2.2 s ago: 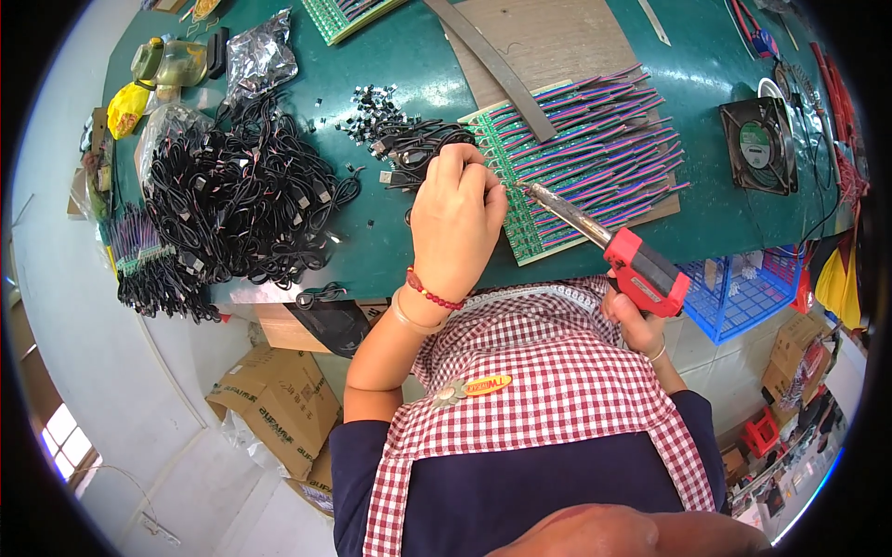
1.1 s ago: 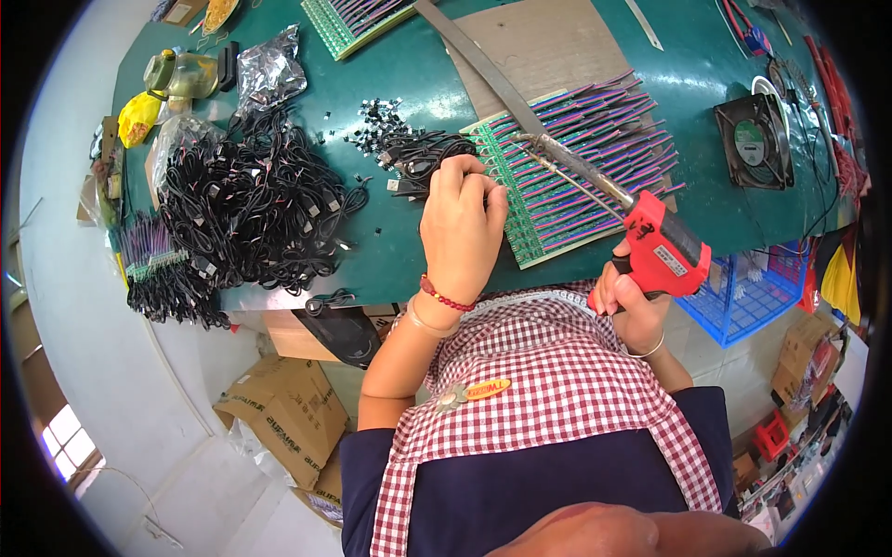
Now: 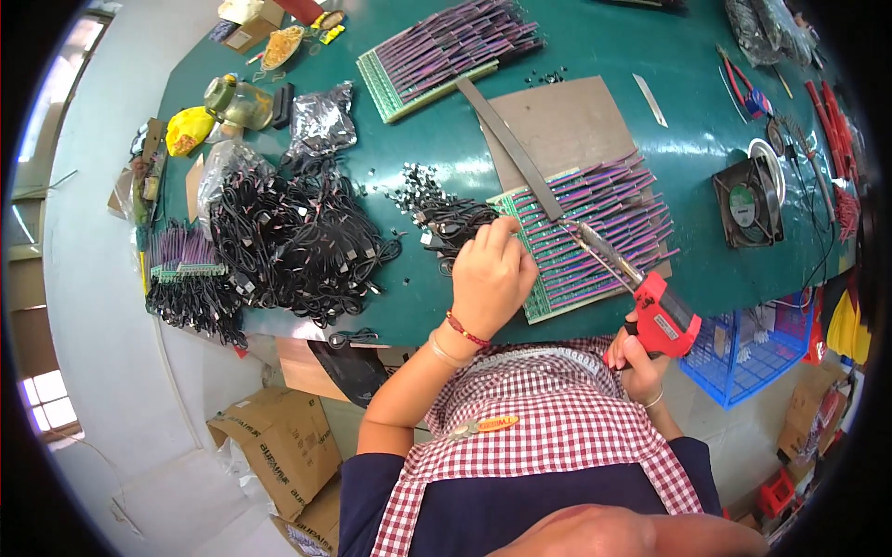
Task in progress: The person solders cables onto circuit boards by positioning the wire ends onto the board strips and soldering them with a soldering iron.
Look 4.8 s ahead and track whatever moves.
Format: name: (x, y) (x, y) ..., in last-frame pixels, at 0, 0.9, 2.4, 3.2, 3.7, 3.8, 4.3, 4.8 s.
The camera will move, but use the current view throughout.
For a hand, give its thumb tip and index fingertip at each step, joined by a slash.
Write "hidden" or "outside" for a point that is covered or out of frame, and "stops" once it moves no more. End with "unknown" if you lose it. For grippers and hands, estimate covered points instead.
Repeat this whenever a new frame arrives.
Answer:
red soldering gun: (652, 299) (642, 315) (625, 325) (627, 326) (650, 314) (651, 313) (666, 288) (645, 251)
coiled black USB cable: hidden hidden hidden hidden hidden hidden (379, 252) (459, 293)
left hand: (520, 254)/(517, 255) (508, 260)/(502, 256) (509, 256)/(504, 255) (508, 253)/(504, 254) (509, 254)/(504, 253) (508, 254)/(503, 253) (391, 256)/(371, 243) (462, 293)/(464, 272)
right hand: (628, 338)/(631, 315) (620, 352)/(622, 325) (602, 363)/(602, 356) (606, 360)/(611, 330) (620, 347)/(625, 318) (621, 347)/(626, 317) (639, 324)/(638, 296) (594, 308)/(612, 261)

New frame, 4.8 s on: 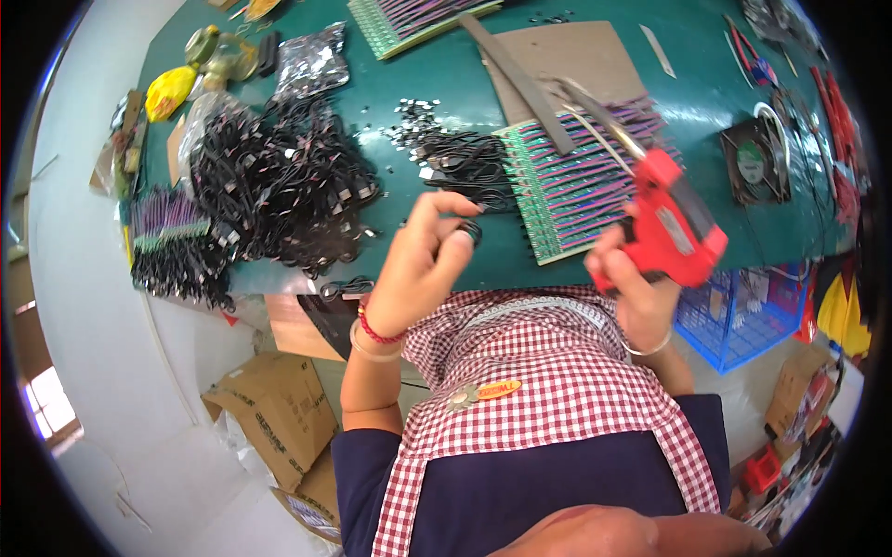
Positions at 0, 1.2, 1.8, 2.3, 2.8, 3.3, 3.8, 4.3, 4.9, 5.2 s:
red soldering gun: (662, 195) (611, 176) (597, 190) (597, 193) (630, 185) (646, 183) (643, 265) (635, 274) (644, 274) (647, 275)
coiled black USB cable: (463, 234) (517, 256) (519, 267) (522, 266) (529, 263) (502, 230) (483, 190) stops
left hand: (466, 234)/(469, 212) (546, 248)/(539, 250) (542, 255)/(539, 251) (549, 261)/(547, 251) (545, 253)/(547, 245) (525, 230)/(525, 223) (514, 205)/(514, 201) stops
right hand: (610, 251)/(626, 204) (570, 247)/(582, 196) (566, 252)/(574, 221) (563, 254)/(573, 223) (572, 255)/(593, 206) (608, 243)/(616, 204) (628, 302)/(626, 275) (618, 311)/(618, 297) (620, 313)/(622, 293) (625, 313)/(625, 289)

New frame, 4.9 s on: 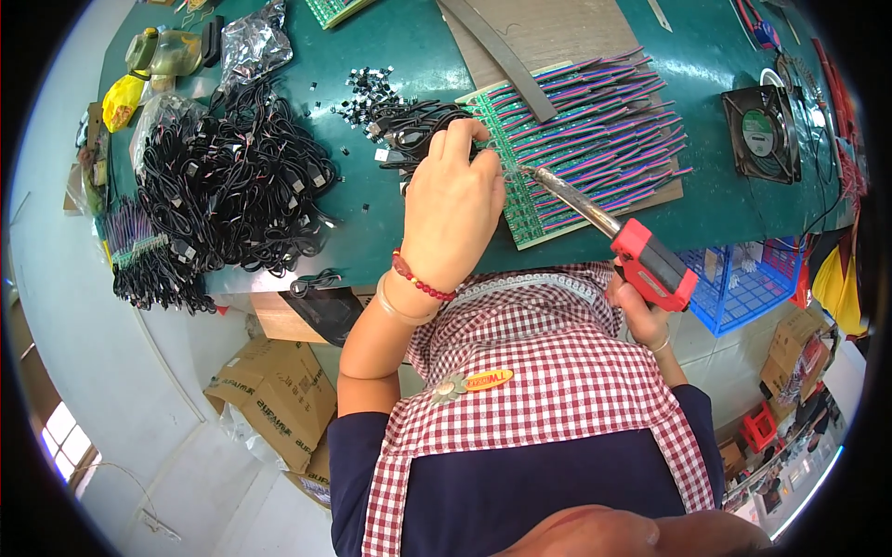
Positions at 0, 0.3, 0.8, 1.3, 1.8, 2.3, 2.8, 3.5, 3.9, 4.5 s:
red soldering gun: (638, 249) (642, 251) (630, 256) (634, 258) (650, 254) (673, 240) (685, 226) (576, 164) (616, 136) (618, 162)
coiled black USB cable: (449, 159) (448, 159) (447, 158) (445, 156) (442, 156) (439, 180) stops
coiled black USB cable: (315, 281) (315, 281) (315, 281) (315, 281) (315, 281) (315, 281) (336, 265) (511, 254) (495, 251) (507, 253)
left hand: (493, 174)/(487, 173) (492, 174)/(486, 173) (491, 175)/(485, 172) (489, 175)/(488, 170) (490, 172)/(489, 168) (393, 217)/(390, 190) (348, 264)/(341, 258) (527, 256)/(523, 234) (531, 250)/(520, 247) (541, 251)/(539, 243)
right hand: (613, 291)/(614, 270) (618, 292)/(618, 266) (610, 298)/(610, 283) (612, 301)/(612, 283) (624, 294)/(621, 272) (649, 275)/(641, 241) (658, 262)/(651, 225) (545, 235)/(566, 191) (573, 224)/(582, 167) (561, 253)/(578, 189)

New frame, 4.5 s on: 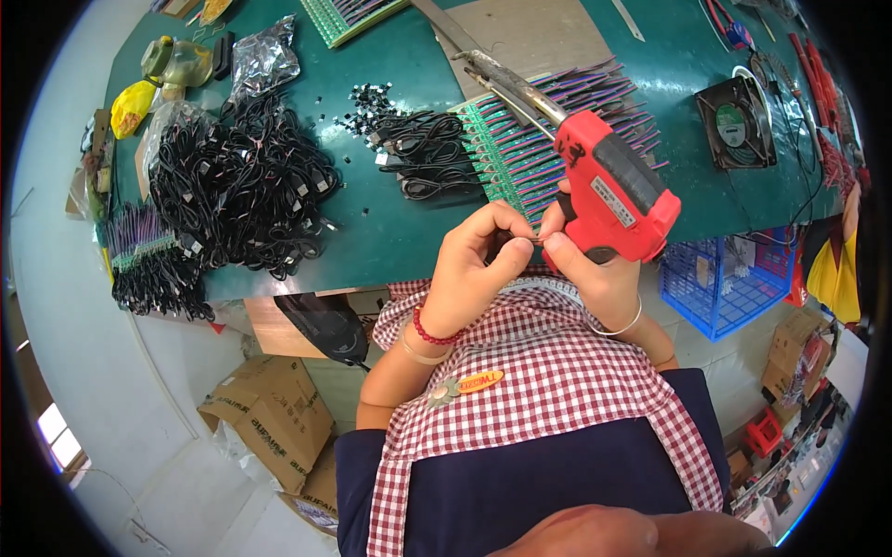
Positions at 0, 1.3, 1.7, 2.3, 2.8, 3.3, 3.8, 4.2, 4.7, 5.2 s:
red soldering gun: (594, 156) (634, 197) (630, 247) (623, 259) (619, 259) (624, 254) (829, 271) (813, 222) (629, 247) (633, 252)
coiled black USB cable: (496, 245) (460, 194) (448, 191) (446, 187) (444, 185) stops
left hand: (528, 243)/(526, 236) (488, 196)/(487, 190) (479, 192)/(478, 190) (479, 192)/(478, 190) (481, 190)/(477, 190) (481, 187)/(478, 187) (474, 196)/(471, 195) (482, 185)/(478, 185) stops
right hand: (547, 244)/(559, 183) (614, 244)/(607, 213) (614, 289)/(609, 262) (603, 300)/(602, 284) (602, 298)/(602, 280) (604, 296)/(604, 280) (801, 269)/(804, 240) (787, 226)/(783, 203) (614, 286)/(611, 261) (613, 290)/(611, 269)

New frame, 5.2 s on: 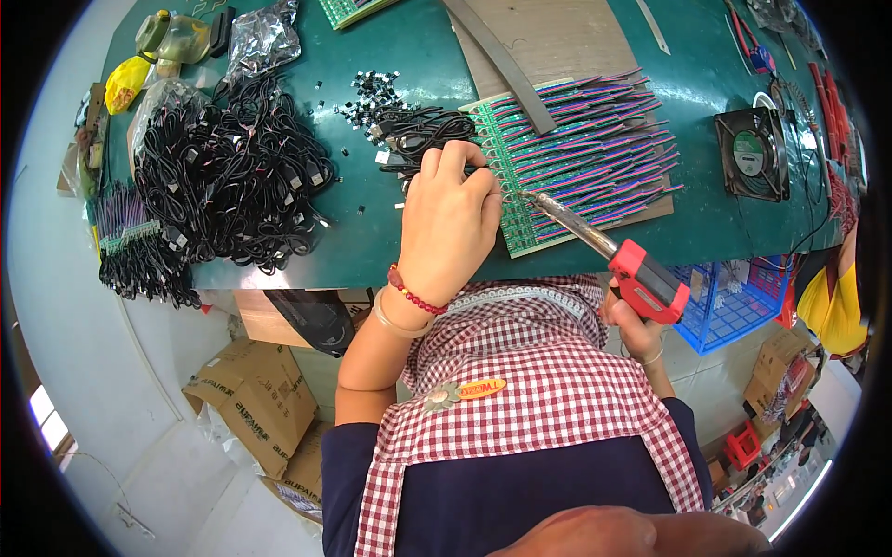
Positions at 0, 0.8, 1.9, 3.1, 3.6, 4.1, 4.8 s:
red soldering gun: (634, 269) (625, 269) hidden (622, 283) (621, 286) (619, 287) (637, 284)

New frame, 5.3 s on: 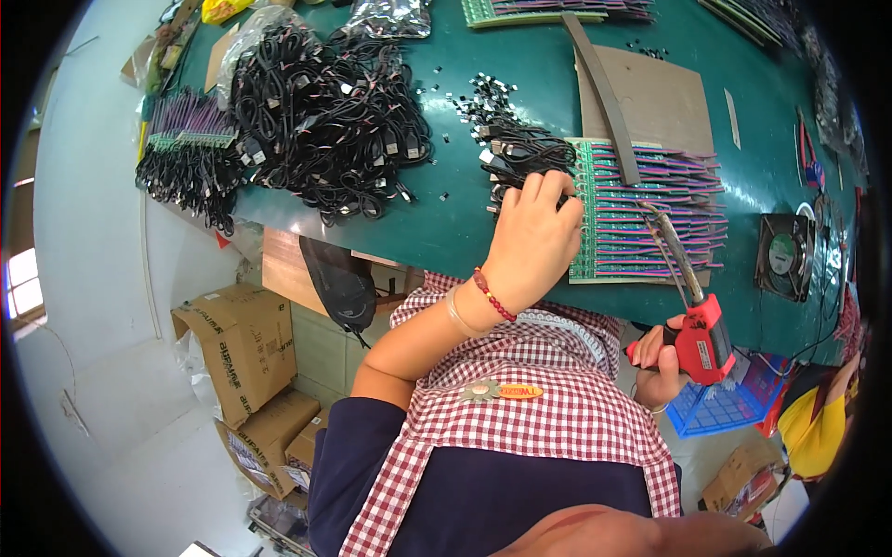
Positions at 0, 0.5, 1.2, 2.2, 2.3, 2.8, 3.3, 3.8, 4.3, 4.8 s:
red soldering gun: (701, 324) (721, 318) (732, 304) (745, 305) (746, 305) (711, 221) (652, 229) (653, 224) (710, 232) (660, 235)
coiled black USB cable: (519, 202) (529, 219) stops
coiled black USB cable: hidden hidden hidden (310, 129) (257, 161) (534, 229) (577, 268) (579, 282) (561, 269) (565, 276)
left hand: (568, 228)/(570, 220) (466, 160)/(463, 156) (399, 137)/(377, 106) (309, 135)/(304, 119) (229, 153)/(264, 137) (478, 196)/(517, 217) (573, 279)/(590, 258) (584, 268)/(585, 273) (589, 268)/(583, 268) (586, 275)/(587, 277)
right hand: (671, 347)/(673, 315) (691, 336)/(694, 305) (703, 324)/(705, 292) (718, 320)/(719, 286) (717, 324)/(719, 290) (649, 266)/(672, 225) (609, 282)/(625, 265) (612, 269)/(624, 256) (659, 263)/(676, 236) (615, 285)/(621, 271)

